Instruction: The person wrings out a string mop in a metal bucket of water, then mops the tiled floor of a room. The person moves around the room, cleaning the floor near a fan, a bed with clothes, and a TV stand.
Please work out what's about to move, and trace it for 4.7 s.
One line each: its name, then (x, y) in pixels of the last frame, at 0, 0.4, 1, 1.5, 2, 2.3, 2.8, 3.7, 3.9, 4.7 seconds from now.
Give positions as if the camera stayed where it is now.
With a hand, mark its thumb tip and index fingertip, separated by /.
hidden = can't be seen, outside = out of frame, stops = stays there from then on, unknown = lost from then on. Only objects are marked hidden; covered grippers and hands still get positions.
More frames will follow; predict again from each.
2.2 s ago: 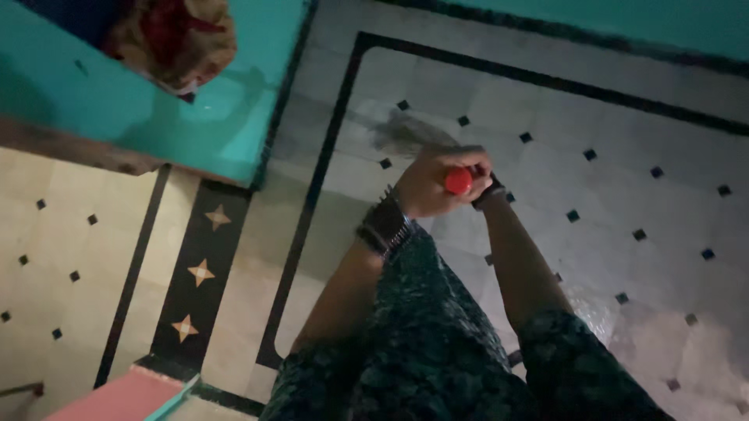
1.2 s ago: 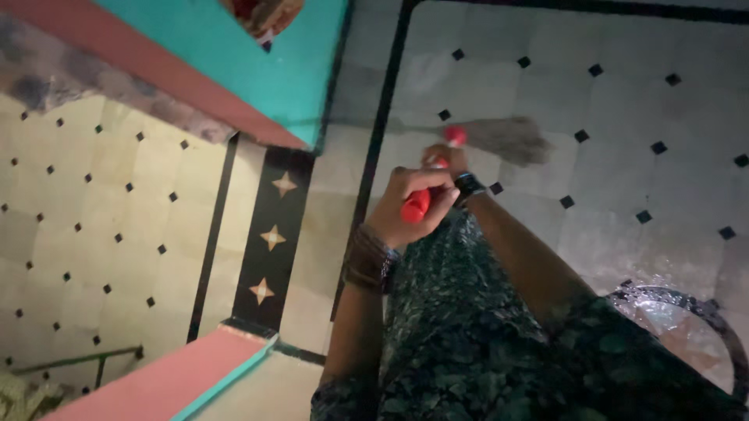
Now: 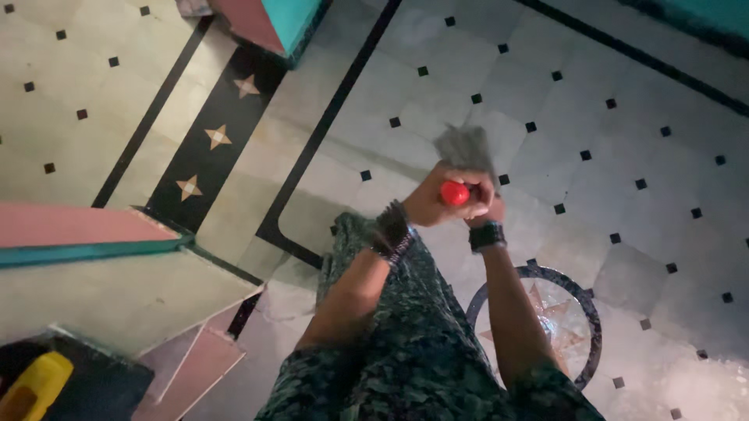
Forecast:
string mop with red and white handle: (459, 191) (440, 223) (207, 193) (77, 277) (136, 158) (202, 83) (187, 115) (198, 89) (207, 90) (139, 219)
left hand: (484, 209)/(483, 203) (435, 207)/(424, 213) (176, 221)/(175, 221) (114, 249)/(104, 255) (150, 116)/(133, 110) (215, 81)/(204, 73) (156, 118)/(156, 130) (225, 98)/(215, 103) (240, 110)/(230, 109) (109, 194)/(122, 206)
right hand: (458, 196)/(466, 180) (435, 213)/(445, 197) (232, 186)/(225, 177) (123, 272)/(113, 269) (174, 163)/(171, 159) (219, 98)/(219, 96) (215, 138)/(220, 126) (210, 93)/(213, 97) (215, 88)/(217, 95) (162, 217)/(165, 225)

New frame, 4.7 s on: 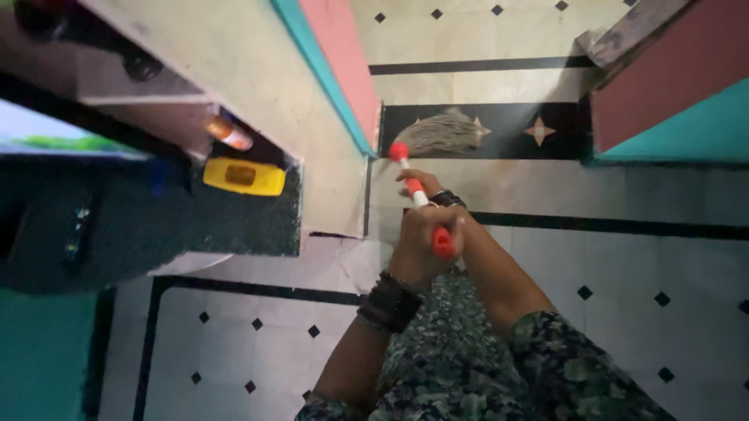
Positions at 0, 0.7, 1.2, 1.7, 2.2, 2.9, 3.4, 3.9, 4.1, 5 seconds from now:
string mop with red and white handle: (414, 186) (507, 229) (526, 295) (413, 290) (437, 373) outside outside outside outside outside
left hand: (462, 218)/(454, 228) (530, 280)/(519, 274) (503, 315)/(501, 314) (413, 383)/(406, 383) outside outside outside outside outside outside
right hand: (409, 172)/(399, 173) (495, 224)/(498, 216) (514, 286)/(525, 277) (411, 262)/(411, 257) (413, 315)/(408, 308) (550, 420)/(560, 406) outside outside outside outside

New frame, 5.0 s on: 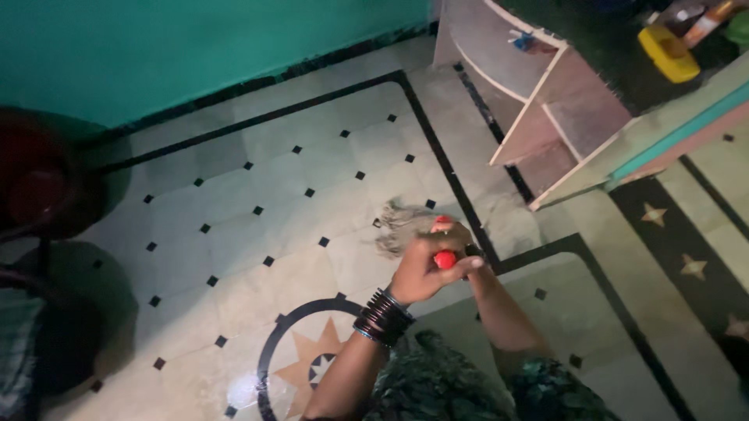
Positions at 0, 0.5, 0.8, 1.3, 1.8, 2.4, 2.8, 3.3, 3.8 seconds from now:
string mop with red and white handle: (444, 234) (454, 245) (410, 258) (391, 285) (382, 276) (427, 220) (485, 184) (545, 137) (528, 158)
left hand: (473, 263)/(460, 261) (445, 214)/(446, 231) (412, 241)/(411, 247) (382, 306)/(377, 312) (362, 292)/(359, 299) (413, 220)/(412, 229) (483, 191)/(484, 191) (544, 145)/(543, 146) (512, 179)/(515, 182)
right hand: (436, 234)/(438, 231) (444, 247)/(451, 241) (399, 256)/(412, 255) (388, 279)/(389, 269) (380, 270)/(383, 266) (416, 228)/(419, 218) (476, 184)/(475, 183) (531, 157)/(533, 143) (493, 187)/(506, 174)

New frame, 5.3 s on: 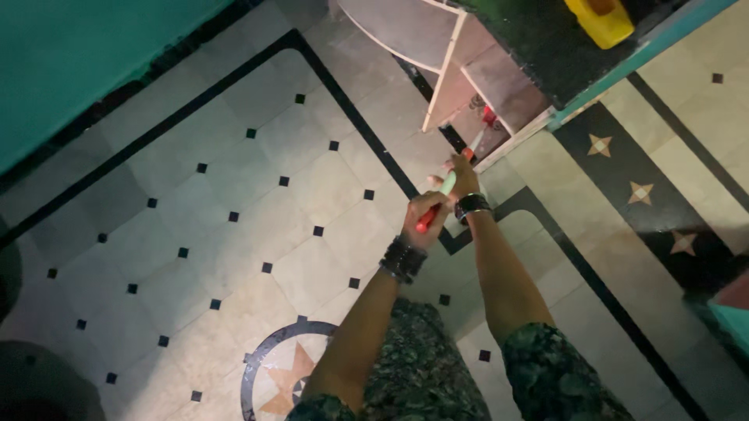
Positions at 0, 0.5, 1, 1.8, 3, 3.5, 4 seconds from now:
string mop with red and white handle: (460, 167) (380, 209) (221, 278) (198, 249) (341, 71) (273, 49) (197, 88)
left hand: (449, 206)/(449, 205) (333, 256)/(336, 258) (141, 332)/(154, 338) (73, 314)/(83, 317) (311, 95)/(313, 89) (231, 75)/(231, 69) (154, 86)/(155, 89)
right hand: (430, 179)/(447, 161) (349, 226)/(360, 204) (231, 264)/(232, 251) (214, 255)/(201, 251) (354, 52)/(361, 56) (286, 42)/(295, 43) (214, 125)/(226, 112)

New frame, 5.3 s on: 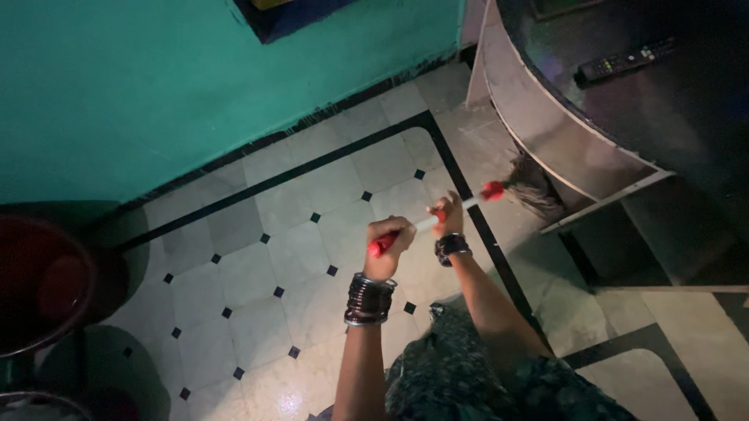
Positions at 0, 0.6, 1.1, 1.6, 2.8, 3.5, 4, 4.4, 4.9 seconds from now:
string mop with red and white handle: (439, 216) (371, 253) (427, 276) (482, 264) (434, 259) (441, 208) (434, 168) (401, 124) (377, 93)
left hand: (412, 230)/(412, 236) (422, 280)/(414, 283) (450, 337)/(446, 326) (478, 259)/(469, 261) (473, 322)/(459, 322) (467, 240)/(448, 242) (442, 200)/(433, 203) (389, 140)/(386, 139) (352, 92)/(345, 95)
right hand: (433, 211)/(433, 207) (384, 261)/(374, 250) (429, 271)/(423, 272) (470, 247)/(476, 241) (432, 256)/(432, 252) (424, 207)/(431, 208) (426, 161)/(429, 162) (395, 141)/(403, 123) (380, 115)/(388, 103)

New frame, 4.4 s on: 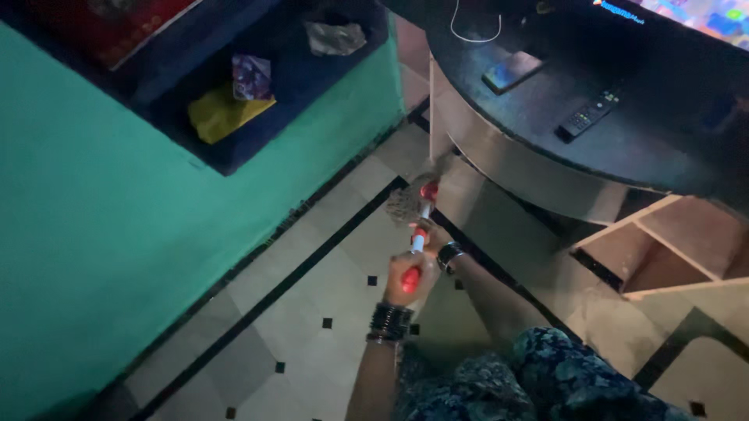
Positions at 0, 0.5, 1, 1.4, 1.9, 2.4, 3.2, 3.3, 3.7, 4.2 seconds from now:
string mop with red and white handle: (420, 234) (382, 209) (353, 157) (339, 134) (295, 126) (256, 111) (345, 71) (359, 72) (373, 58) (317, 74)
left hand: (431, 268)/(429, 269) (372, 229)/(365, 234) (329, 152)/(314, 157) (307, 111)/(295, 116) (250, 93)/(252, 87) (207, 67)/(204, 73) (308, 80)/(311, 81) (329, 88)/(334, 88) (361, 95)/(357, 93) (308, 104)/(310, 96)
right hand: (409, 243)/(410, 223) (382, 220)/(385, 207) (360, 172)/(361, 166) (352, 153)/(356, 149) (323, 140)/(329, 136) (293, 143)/(300, 137) (366, 87)/(370, 83) (374, 82)/(379, 78) (368, 76)/(379, 63) (316, 97)/(327, 88)

